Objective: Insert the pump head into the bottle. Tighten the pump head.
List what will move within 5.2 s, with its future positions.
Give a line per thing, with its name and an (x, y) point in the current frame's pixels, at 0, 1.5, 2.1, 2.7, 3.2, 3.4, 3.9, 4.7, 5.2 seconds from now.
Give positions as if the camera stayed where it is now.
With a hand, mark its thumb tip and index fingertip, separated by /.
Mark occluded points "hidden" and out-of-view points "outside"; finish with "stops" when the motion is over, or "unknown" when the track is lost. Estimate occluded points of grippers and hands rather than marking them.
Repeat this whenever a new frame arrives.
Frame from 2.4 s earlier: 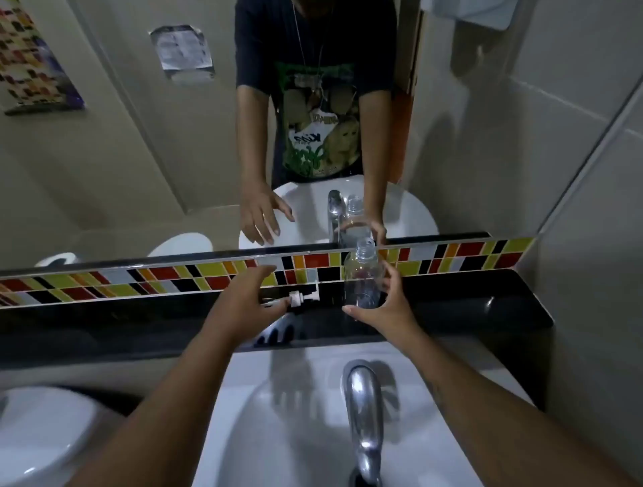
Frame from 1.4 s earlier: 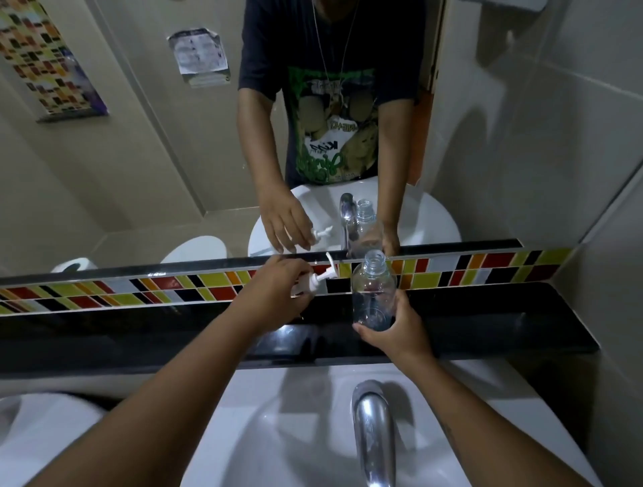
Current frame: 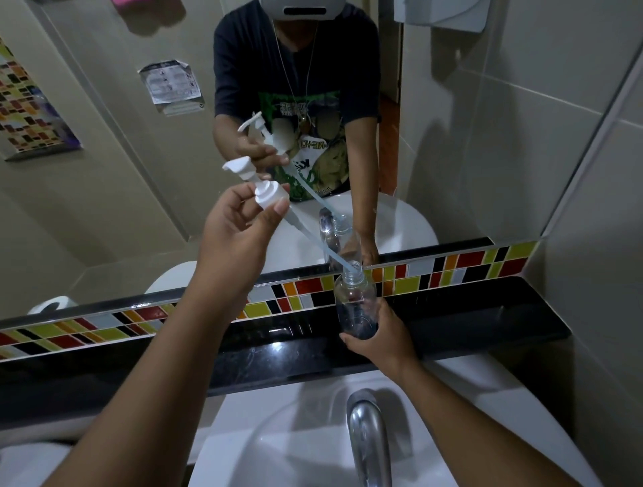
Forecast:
white pump head with tube: (268, 194) (350, 260) (350, 263) stops
left hand: (279, 206)/(277, 190) (360, 269)/(351, 260) (363, 266)/(347, 262) (364, 265)/(350, 262) (361, 272)/(352, 261) (360, 270)/(349, 264) (363, 270)/(352, 265) (373, 332)/(340, 289) (380, 329)/(353, 304)
right hand: (341, 338)/(361, 307) (339, 335)/(360, 306) (338, 336)/(360, 304) (338, 336)/(360, 303) (339, 336)/(360, 304) (339, 337)/(361, 304) (339, 337)/(360, 307) (391, 320)/(394, 279) (346, 274)/(344, 250)

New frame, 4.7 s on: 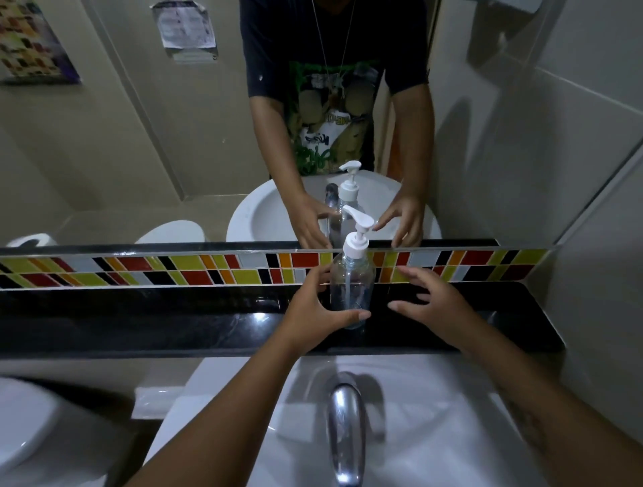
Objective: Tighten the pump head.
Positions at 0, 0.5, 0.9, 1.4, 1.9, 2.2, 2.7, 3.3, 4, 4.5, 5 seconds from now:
left hand: (366, 316)/(337, 267) (373, 314)/(348, 285) (373, 314)/(346, 284) (372, 313)/(347, 286) (372, 313)/(347, 284) (372, 313)/(348, 288) (372, 313)/(348, 287) (367, 315)/(349, 285) (368, 313)/(347, 286) (369, 312)/(346, 286) (370, 315)/(339, 275)
right hand: (387, 307)/(396, 266) (349, 251)/(351, 226) (357, 247)/(346, 233) (352, 253)/(349, 233) (350, 253)/(348, 225) (334, 256)/(357, 234) (343, 251)/(353, 231) (343, 247)/(345, 230) (329, 253)/(356, 238) (334, 255)/(351, 232) (338, 254)/(347, 236)

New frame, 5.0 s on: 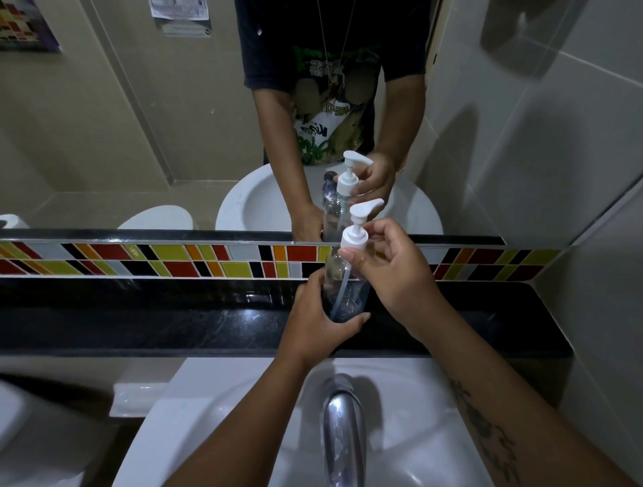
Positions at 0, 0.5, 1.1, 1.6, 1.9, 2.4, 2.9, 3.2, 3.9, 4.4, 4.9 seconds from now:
left hand: (370, 316)/(338, 270) (369, 314)/(334, 288) (371, 314)/(331, 290) (369, 310)/(340, 282) (368, 311)/(339, 285) (368, 311)/(339, 288) (370, 311)/(338, 288) (370, 313)/(338, 287) (366, 317)/(342, 286) (365, 316)/(342, 286) (374, 328)/(332, 272)
right hand: (340, 250)/(352, 230) (336, 248)/(349, 224) (332, 247)/(344, 221) (344, 246)/(344, 219) (341, 246)/(346, 221) (339, 244)/(346, 222) (345, 245)/(347, 218) (339, 249)/(346, 218) (358, 214)/(350, 204) (340, 205)/(363, 216) (406, 201)/(400, 226)

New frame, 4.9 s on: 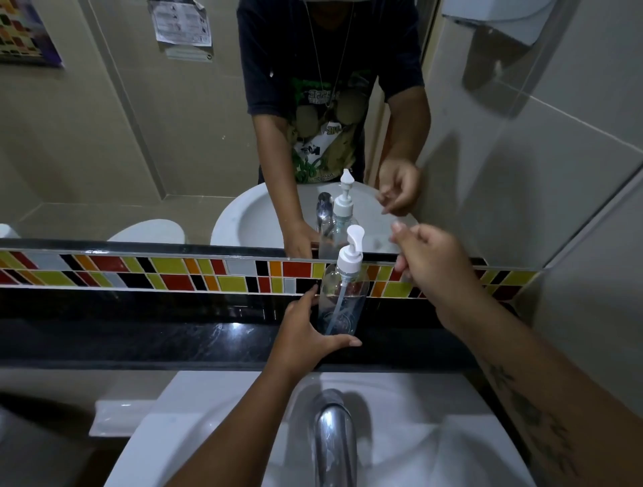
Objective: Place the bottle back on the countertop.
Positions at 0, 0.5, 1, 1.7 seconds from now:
white pump head with tube: (350, 259) (343, 258) (319, 247) (319, 248)
clear plastic soap bottle: (342, 300) (337, 302) (316, 292) (315, 293)
left hand: (365, 342)/(326, 288) (329, 335)/(319, 305) (302, 321)/(299, 294) (276, 320)/(248, 296)
right hand: (396, 222)/(391, 245) (339, 336)/(346, 304) (318, 321)/(325, 298) (354, 323)/(386, 299)

